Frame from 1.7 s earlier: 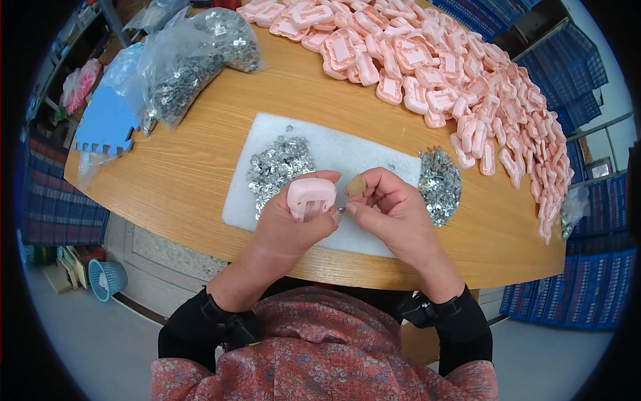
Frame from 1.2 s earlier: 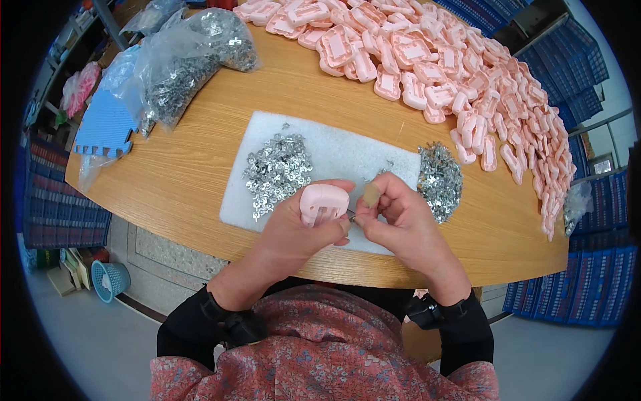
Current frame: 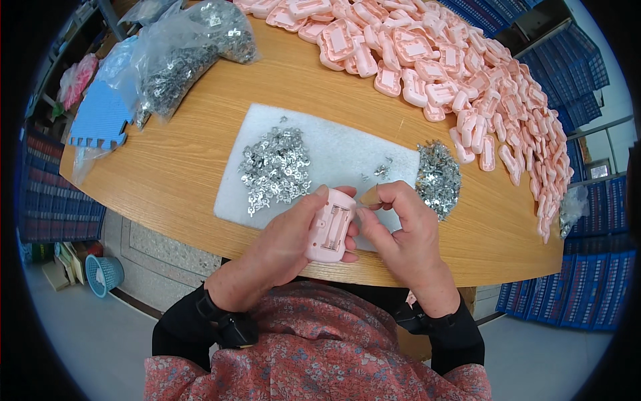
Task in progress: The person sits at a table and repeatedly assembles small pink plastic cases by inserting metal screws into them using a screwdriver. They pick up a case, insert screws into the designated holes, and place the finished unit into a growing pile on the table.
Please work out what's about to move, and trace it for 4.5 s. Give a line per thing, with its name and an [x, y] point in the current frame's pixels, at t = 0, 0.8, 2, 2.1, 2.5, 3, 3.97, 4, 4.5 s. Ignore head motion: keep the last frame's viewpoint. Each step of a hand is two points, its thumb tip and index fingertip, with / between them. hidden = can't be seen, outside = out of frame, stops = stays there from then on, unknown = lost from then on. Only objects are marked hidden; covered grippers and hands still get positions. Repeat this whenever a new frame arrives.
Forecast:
pink plastic case: [332, 226] [342, 177] [284, 203] [283, 205] [277, 205] stops
thin screwdriver with clear blue handle: hidden hidden [335, 182] [338, 185] [355, 199] [351, 210] stops
small metal spring contact: [358, 207] hidden [331, 160] [331, 160] [331, 160] hidden hidden hidden hidden
left hand: [323, 189]/[355, 197] [346, 190]/[333, 153] [275, 168]/[306, 168] [275, 172]/[305, 172] [262, 171]/[296, 171] [260, 177]/[296, 177] stops
right hand: [362, 212]/[372, 201] [357, 201]/[363, 190] [358, 198]/[351, 188] [362, 205]/[357, 196] [367, 198]/[368, 186] [383, 90]/[382, 85] [385, 105]/[382, 99] [387, 104]/[384, 97] [383, 94]/[380, 89]

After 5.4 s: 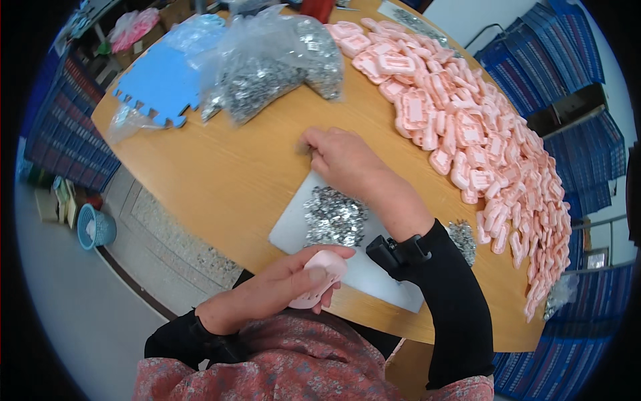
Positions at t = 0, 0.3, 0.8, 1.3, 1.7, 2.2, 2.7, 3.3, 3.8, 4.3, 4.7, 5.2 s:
pink plastic case: [319, 278] [218, 290] [199, 278] [319, 282] [345, 280] [367, 268] [362, 287] [365, 289] [366, 289] [378, 291] [381, 295] [364, 287]
small metal spring contact: hidden hidden hidden [346, 309] [370, 299] [394, 287] [388, 281] [389, 281] hidden hidden hidden hidden
left hand: [328, 268]/[348, 254] [218, 299]/[239, 263] [188, 269]/[209, 232] [340, 289]/[346, 249] [363, 288]/[369, 251] [386, 280]/[389, 251] [365, 246]/[388, 265] [370, 248]/[392, 266] [373, 251]/[391, 266] [384, 259]/[393, 260] [385, 289]/[394, 267] [380, 270]/[394, 276]
right hand: [319, 154]/[312, 148] [266, 262]/[258, 248] [274, 299]/[266, 291] [350, 309]/[358, 307] [369, 313]/[376, 305] [394, 287]/[406, 269] [388, 283]/[398, 276] [390, 283]/[401, 277] [392, 286]/[402, 281] [405, 280]/[403, 267] [401, 280]/[402, 266] [405, 283]/[409, 268]

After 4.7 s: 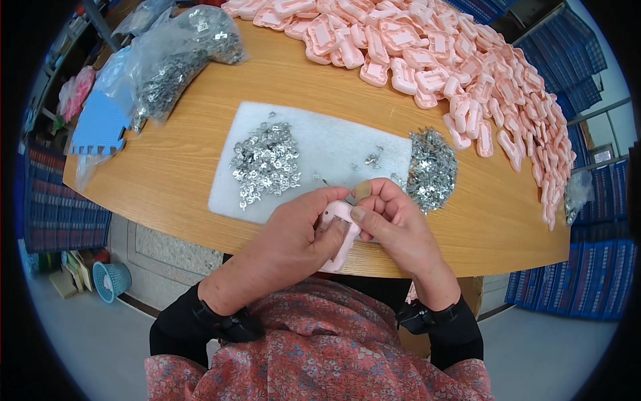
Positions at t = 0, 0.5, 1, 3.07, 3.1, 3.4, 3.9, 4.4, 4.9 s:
pink plastic case: [340, 234] [308, 228] [306, 239] [411, 275] [418, 277] [461, 303] hidden hidden hidden
pink plastic case: hidden hidden hidden [457, 115] [457, 115] [457, 115] [387, 75] [426, 163] [390, 198]
left hand: [340, 226]/[345, 198] [319, 204]/[341, 206] [316, 213]/[339, 226] [394, 247]/[401, 259] [391, 247]/[397, 256] [394, 143]/[383, 150] [380, 79]/[372, 80] [391, 121]/[403, 140] [388, 193]/[387, 162]
right hand: [355, 210]/[354, 194] [354, 211]/[356, 192] [337, 220]/[343, 214] [441, 273]/[430, 255] [446, 275]/[436, 258] [478, 302]/[474, 297] [479, 280]/[479, 275] [439, 199]/[443, 172] [391, 231]/[384, 210]

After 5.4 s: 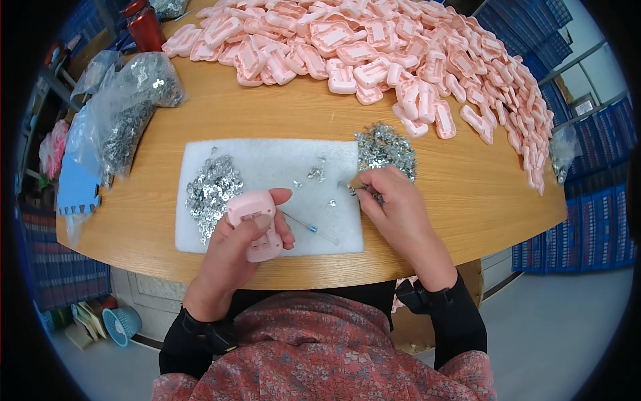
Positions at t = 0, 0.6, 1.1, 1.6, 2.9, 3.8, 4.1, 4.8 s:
pink plastic case: [254, 225] [282, 223] [295, 230] [287, 219] [303, 237] [312, 235] [326, 214] [318, 220]
small metal spring contact: [354, 189] [321, 215] [327, 223] [339, 214] [323, 220] hidden hidden hidden
left hand: [264, 216]/[285, 194] [308, 213]/[317, 199] [318, 219]/[327, 203] [271, 182]/[319, 185] [299, 206]/[328, 198] [308, 197]/[337, 200] [322, 186]/[344, 186] [310, 187]/[342, 200]
right hand: [363, 194]/[362, 184] [327, 211]/[334, 195] [334, 221]/[336, 207] [345, 210]/[349, 197] [332, 222]/[340, 210] [329, 211]/[336, 204] [337, 189]/[340, 179] [329, 188]/[328, 181]

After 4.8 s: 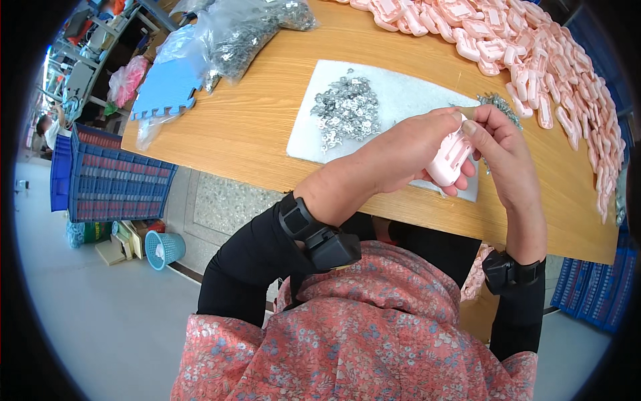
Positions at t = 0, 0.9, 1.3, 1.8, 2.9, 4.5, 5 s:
pink plastic case: [451, 152] [444, 147] [438, 130] [437, 145] [412, 140] [360, 151] [390, 148]
small metal spring contact: hidden hidden hidden hidden hidden [421, 126] [422, 144]
left hand: [456, 115]/[474, 140] [441, 106]/[467, 134] [438, 86]/[462, 93] [435, 110]/[445, 110] [421, 111]/[449, 127] [375, 135]/[390, 123] [416, 143]/[415, 125]
right hand: [468, 123]/[463, 120] [458, 109]/[451, 117] [473, 106]/[461, 109] [468, 124]/[458, 121] [439, 136]/[440, 124] [432, 135]/[436, 127] [430, 154]/[437, 143]

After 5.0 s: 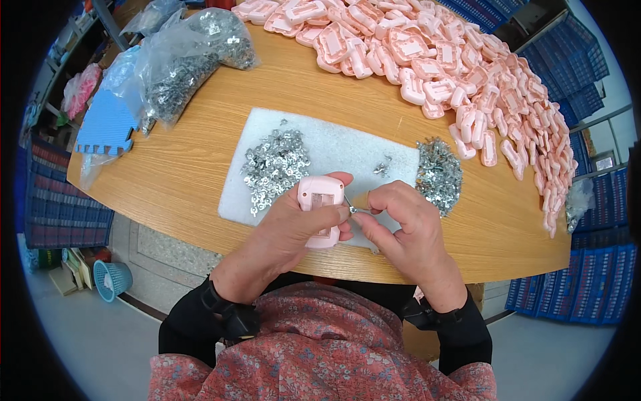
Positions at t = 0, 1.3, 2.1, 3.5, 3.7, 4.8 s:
pink plastic case: [320, 212] [293, 213] [313, 218] [333, 231] [338, 231] [288, 223]
small metal spring contact: [353, 210] [319, 197] hidden hidden hidden hidden
left hand: [346, 210]/[348, 184] [272, 176]/[317, 178] [294, 179]/[335, 183] [329, 218]/[336, 191] [332, 217]/[335, 206] [310, 202]/[347, 191]
right hand: [361, 219]/[369, 209] [327, 204]/[335, 197] [338, 207]/[341, 194] [345, 206]/[344, 198] [350, 203]/[348, 192] [328, 211]/[328, 195]

